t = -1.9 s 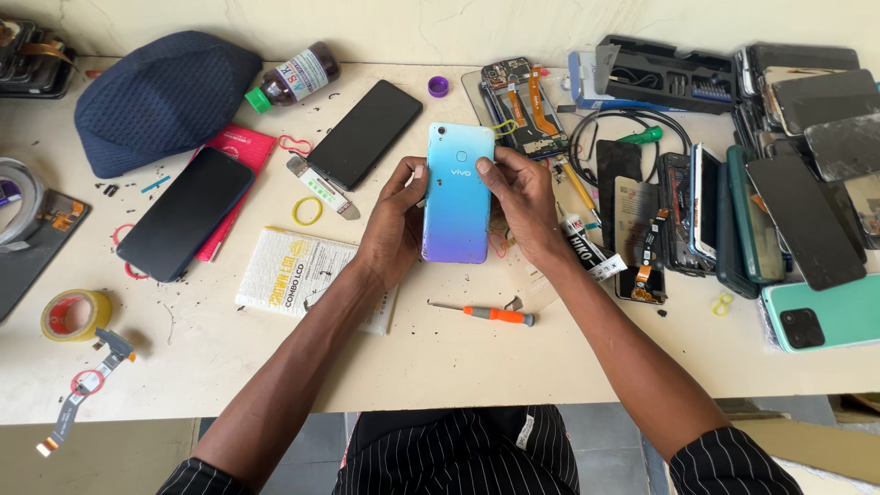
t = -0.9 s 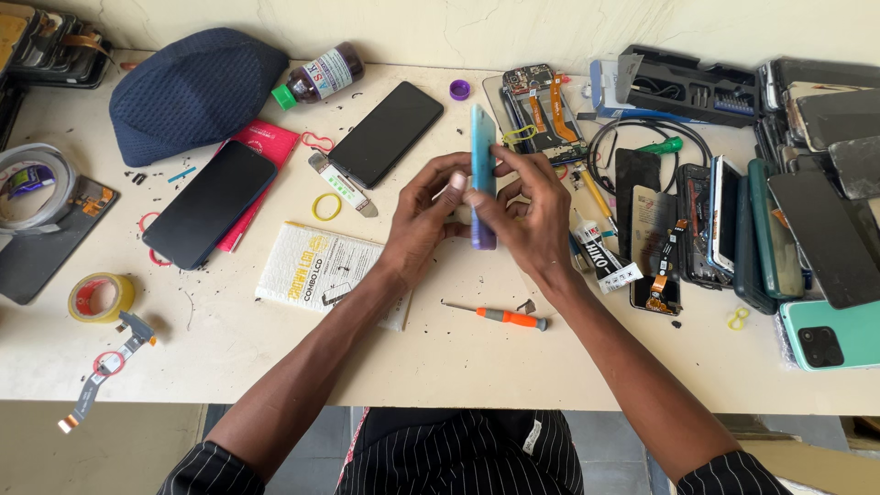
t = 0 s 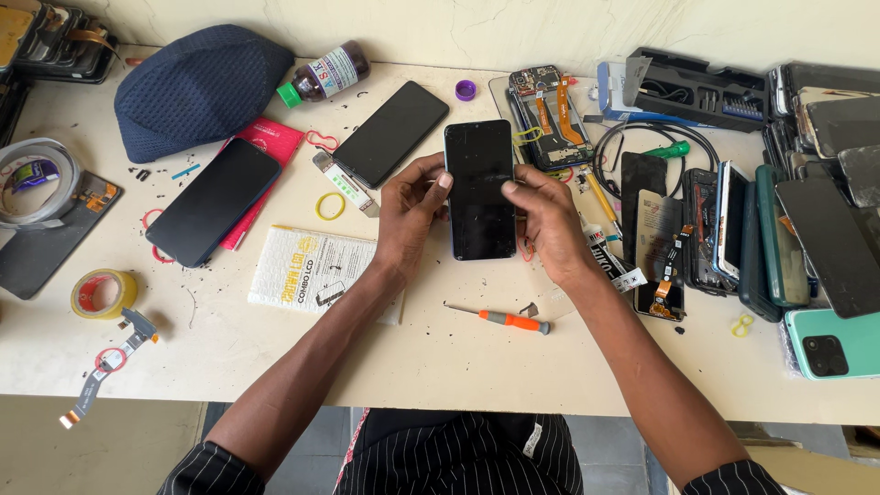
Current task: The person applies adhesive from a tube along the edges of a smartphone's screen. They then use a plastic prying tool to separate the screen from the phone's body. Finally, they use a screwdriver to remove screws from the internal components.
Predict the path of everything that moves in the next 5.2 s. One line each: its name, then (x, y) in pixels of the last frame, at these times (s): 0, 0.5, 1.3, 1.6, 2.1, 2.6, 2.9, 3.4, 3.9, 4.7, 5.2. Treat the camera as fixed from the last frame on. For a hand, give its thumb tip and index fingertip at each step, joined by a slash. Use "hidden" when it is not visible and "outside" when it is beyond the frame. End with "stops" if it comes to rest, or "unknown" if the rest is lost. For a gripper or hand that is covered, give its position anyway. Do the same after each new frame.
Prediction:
blue-purple Vivo smartphone: (481, 190) (485, 189) (489, 189) (491, 190) (493, 196) (492, 194) (492, 194) (491, 194) (490, 196) (491, 188) (464, 184)
left hand: (450, 175)/(456, 162) (455, 178)/(460, 165) (461, 179)/(461, 162) (462, 180)/(465, 164) (464, 186)/(464, 165) (463, 186)/(463, 165) (462, 184)/(462, 165) (461, 185)/(461, 164) (462, 184)/(460, 166) (428, 157)/(477, 153) (409, 154)/(482, 152)
right hand: (509, 186)/(494, 183) (526, 176)/(508, 186) (530, 170)/(517, 182) (535, 167)/(512, 175) (543, 157)/(513, 176) (539, 180)/(520, 184) (539, 182)/(523, 182) (538, 186)/(520, 184) (546, 174)/(524, 180) (503, 190)/(494, 178) (456, 268)/(478, 186)

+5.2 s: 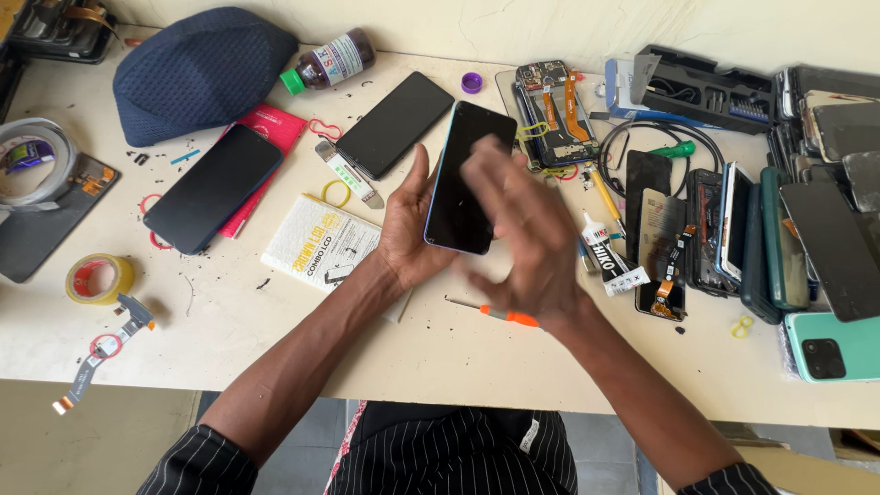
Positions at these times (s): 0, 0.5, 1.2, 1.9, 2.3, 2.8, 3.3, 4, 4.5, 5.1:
blue-purple Vivo smartphone: (469, 177) (493, 189) (470, 183) (475, 191) (443, 172) (342, 201) (409, 215) (493, 209) (471, 176) (458, 168)
flat metal pry tool with white label: (349, 173) (349, 173) (349, 173) (349, 173) (349, 173) hidden hidden (563, 104) (551, 126) (576, 171)
white Combo LCD packet: (338, 256) (338, 256) (338, 256) (338, 256) (338, 256) (338, 256) (338, 256) (338, 256) (356, 251) (358, 244)
left hand: (415, 146)/(488, 146) (441, 163)/(524, 165) (418, 149)/(494, 144) (449, 166)/(503, 170) (432, 158)/(445, 132) (334, 170)/(341, 143) (414, 174)/(417, 167) (506, 189)/(494, 165) (477, 168)/(474, 153) (476, 176)/(459, 152)
right hand: (462, 259)/(485, 177) (405, 364)/(369, 235) (492, 234)/(502, 179) (524, 184)/(515, 172) (516, 176)/(505, 194) (385, 209)/(389, 192) (464, 196)/(465, 196) (560, 153)/(549, 144) (541, 177)/(540, 151) (553, 154)/(512, 161)

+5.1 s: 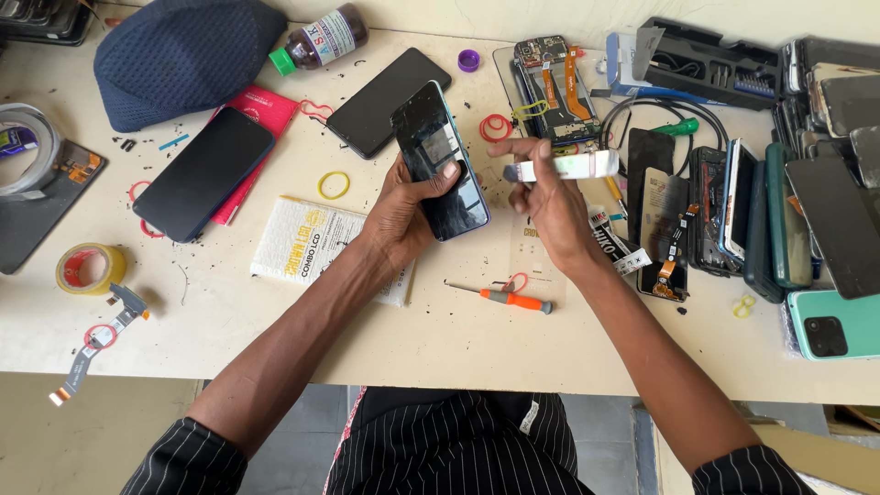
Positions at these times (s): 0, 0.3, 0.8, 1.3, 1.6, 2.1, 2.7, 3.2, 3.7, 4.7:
blue-purple Vivo smartphone: (440, 162) (433, 154) (423, 150) (421, 148) (419, 148) (430, 150) (435, 151) (443, 154) (430, 147) (423, 144)
flat metal pry tool with white label: (564, 166) (556, 186) (553, 196) (551, 193) (550, 194) (550, 196) (546, 187) (551, 170) (543, 178) (525, 196)
small orange screwdriver: (506, 297) (506, 297) (506, 297) (506, 297) (506, 297) (506, 297) (506, 297) (506, 297) (506, 297) (493, 146)
left hand: (459, 171)/(442, 144) (454, 161)/(437, 137) (448, 162)/(418, 137) (450, 161)/(419, 134) (441, 146)/(418, 136) (455, 150)/(427, 129) (460, 146)/(436, 132) (467, 149)/(447, 136) (448, 136)/(431, 123) (419, 125)/(425, 118)
right hand: (540, 147)/(497, 154) (511, 190)/(510, 172) (502, 198)/(506, 185) (501, 198)/(505, 184) (499, 196)/(505, 183) (498, 196)/(505, 185) (495, 192)/(500, 183) (501, 188)/(505, 173) (502, 218)/(502, 214) (510, 170)/(507, 163)

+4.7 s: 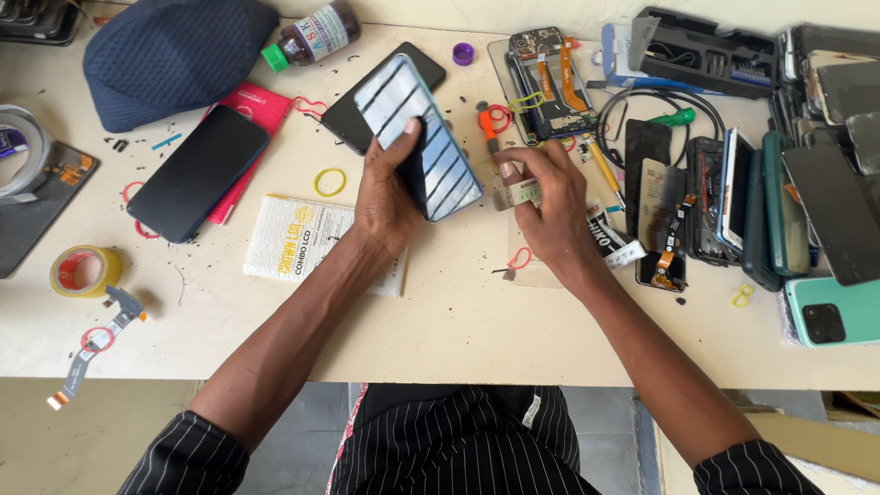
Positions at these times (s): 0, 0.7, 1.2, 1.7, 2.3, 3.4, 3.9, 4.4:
blue-purple Vivo smartphone: (419, 139) (468, 185) (466, 181) (460, 168) (442, 156) (444, 156) (446, 161) (451, 172)
flat metal pry tool with white label: (523, 191) (571, 176) (563, 182) (568, 175) (570, 190) (566, 194) (533, 208) (529, 208)
small orange screwdriver: (490, 140) (499, 120) stops
white Combo LCD packet: (326, 245) (326, 245) (326, 245) (326, 245) (331, 229) stops
left hand: (415, 120)/(421, 113) (474, 170)/(476, 167) (472, 171)/(473, 166) (470, 161)/(469, 158) (447, 141)/(444, 140) (455, 147)/(452, 148) (456, 149)/(448, 139) (454, 147)/(459, 145)
right hand: (507, 165)/(505, 157) (557, 151)/(530, 161) (513, 176)/(520, 164) (525, 170)/(530, 158) (518, 191)/(526, 181) (516, 183)/(524, 171) (506, 176)/(514, 170) (501, 174)/(510, 170)

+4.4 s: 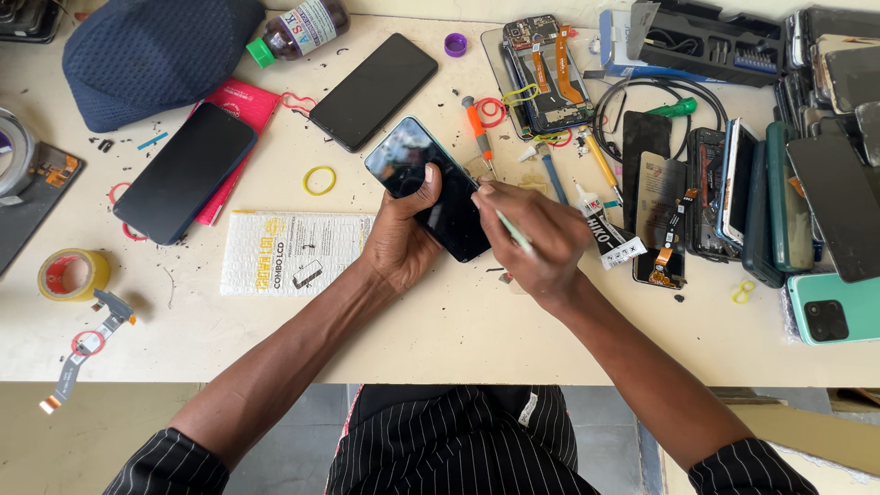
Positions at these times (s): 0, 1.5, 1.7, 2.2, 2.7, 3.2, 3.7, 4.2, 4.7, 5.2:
blue-purple Vivo smartphone: (432, 190) (464, 222) (460, 211) (461, 208) (470, 223) (471, 228) (458, 228) stops
flat metal pry tool with white label: (513, 231) (565, 161) (561, 168) (559, 185) (535, 195) (550, 163) (563, 155) (569, 165) (576, 146) (573, 149)
left hand: (433, 164)/(440, 160) (472, 190)/(471, 173) (457, 178)/(456, 169) (462, 180)/(461, 174) (484, 197)/(475, 180) (490, 204)/(483, 182) (471, 180)/(471, 175) (475, 184)/(475, 177) (485, 190)/(476, 185) (490, 196)/(476, 191)
right hand: (482, 195)/(491, 192) (510, 174)/(520, 159) (509, 173)/(511, 156) (502, 185)/(517, 161) (494, 175)/(504, 160) (501, 168)/(509, 153) (515, 165)/(519, 150) (517, 166)/(518, 152) (522, 159)/(530, 142) (514, 164)/(525, 150)

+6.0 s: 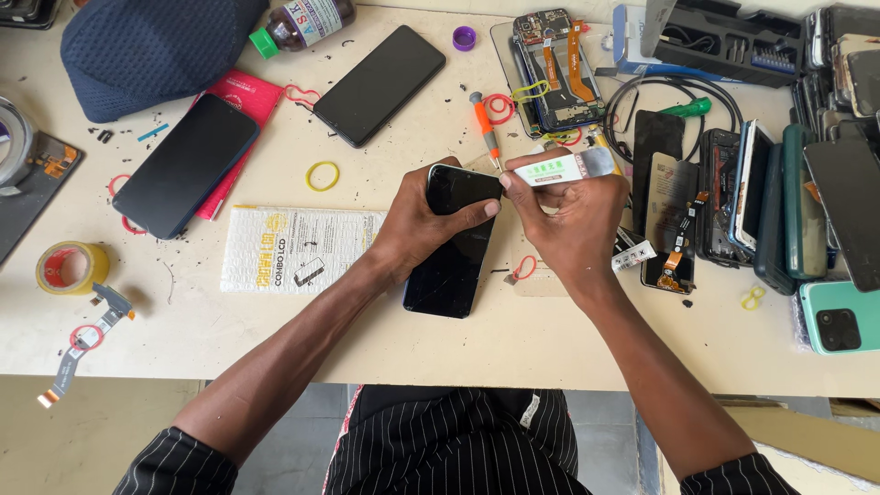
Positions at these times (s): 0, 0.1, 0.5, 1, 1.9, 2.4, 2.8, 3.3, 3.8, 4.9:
blue-purple Vivo smartphone: (454, 241) (453, 242) (451, 241) (451, 244) (460, 250) (457, 252) (459, 255) (467, 257) (516, 167) (416, 167)
flat metal pry tool with white label: (561, 169) (560, 172) (547, 185) (574, 159) (576, 155) (553, 186) (557, 172) (558, 150) (680, 144) (561, 203)
left hand: (497, 213)/(474, 204) (500, 212)/(475, 205) (496, 211)/(475, 200) (500, 218)/(475, 208) (504, 228)/(478, 208) (502, 230)/(481, 213) (507, 233)/(482, 214) (514, 240)/(488, 216) (473, 202)/(451, 146) (434, 152)/(397, 134)
right hand: (509, 177)/(515, 163) (507, 176)/(511, 166) (502, 179)/(509, 171) (513, 172)/(520, 160) (515, 180)/(522, 161) (501, 189)/(509, 176) (493, 186)/(503, 175) (498, 180)/(504, 165) (600, 137)/(615, 134) (503, 204)/(508, 189)

